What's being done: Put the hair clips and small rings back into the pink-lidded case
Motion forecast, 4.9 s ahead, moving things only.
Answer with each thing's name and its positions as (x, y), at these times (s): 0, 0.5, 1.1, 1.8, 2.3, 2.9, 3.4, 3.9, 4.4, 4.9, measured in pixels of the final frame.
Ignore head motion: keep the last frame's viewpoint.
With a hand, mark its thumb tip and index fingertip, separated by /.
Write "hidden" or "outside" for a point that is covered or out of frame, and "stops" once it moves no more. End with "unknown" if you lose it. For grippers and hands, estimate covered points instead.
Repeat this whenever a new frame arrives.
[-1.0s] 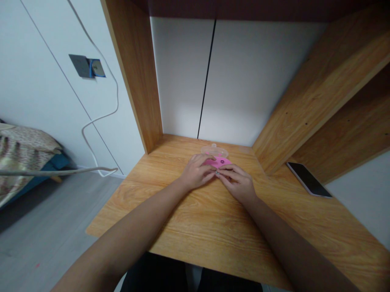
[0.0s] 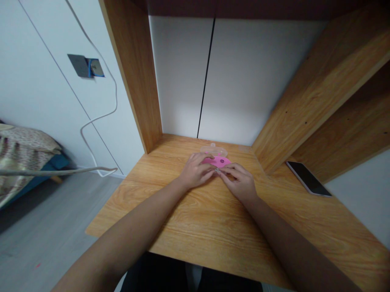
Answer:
small silver ring: (217, 170) (217, 171) (216, 171) (223, 167) (223, 163) hidden hidden hidden hidden hidden
left hand: (215, 173)/(216, 169) (215, 173)/(215, 171) (215, 173)/(215, 172) (212, 173)/(216, 161) (212, 172)/(215, 161) (213, 172)/(214, 158) (216, 175)/(204, 148) (215, 175)/(206, 148) (216, 175)/(207, 146) (216, 175)/(203, 144)
right hand: (220, 173)/(218, 171) (220, 175)/(216, 172) (219, 175)/(215, 172) (225, 167)/(225, 165) (224, 164)/(225, 163) (227, 163)/(230, 155) (217, 173)/(225, 154) (218, 175)/(236, 151) stops

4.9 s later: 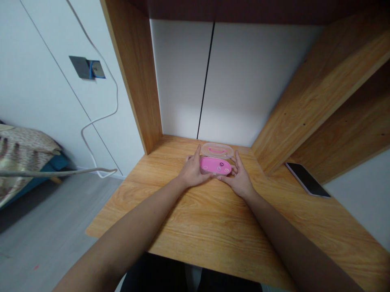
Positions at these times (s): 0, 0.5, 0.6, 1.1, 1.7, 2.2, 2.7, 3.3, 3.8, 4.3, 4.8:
left hand: (216, 176)/(203, 145) (216, 176)/(202, 145) (216, 176)/(203, 146) (214, 176)/(205, 151) (217, 176)/(205, 151) (217, 176)/(207, 152) (216, 175)/(208, 153) (207, 162)/(208, 152) (212, 172)/(209, 152) (211, 173)/(209, 156) (216, 177)/(209, 156)
right hand: (217, 177)/(238, 151) (218, 176)/(234, 151) (218, 176)/(232, 151) (218, 175)/(228, 158) (217, 175)/(227, 160) (217, 175)/(227, 161) (218, 175)/(226, 162) (218, 174)/(226, 164) (218, 174)/(226, 157) (218, 174)/(223, 162) (218, 175)/(223, 162)

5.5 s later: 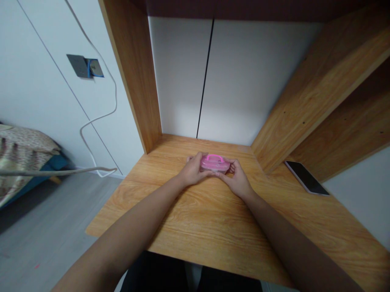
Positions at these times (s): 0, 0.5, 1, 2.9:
clear plastic case with pink lid and tray: (216, 164) (216, 164) (215, 164) (240, 159)
left hand: (216, 174)/(208, 156) (215, 173)/(209, 155) (214, 172)/(209, 155) (208, 169)/(205, 151)
right hand: (216, 172)/(223, 161) (217, 172)/(223, 160) (216, 172)/(221, 161) (234, 165)/(252, 158)

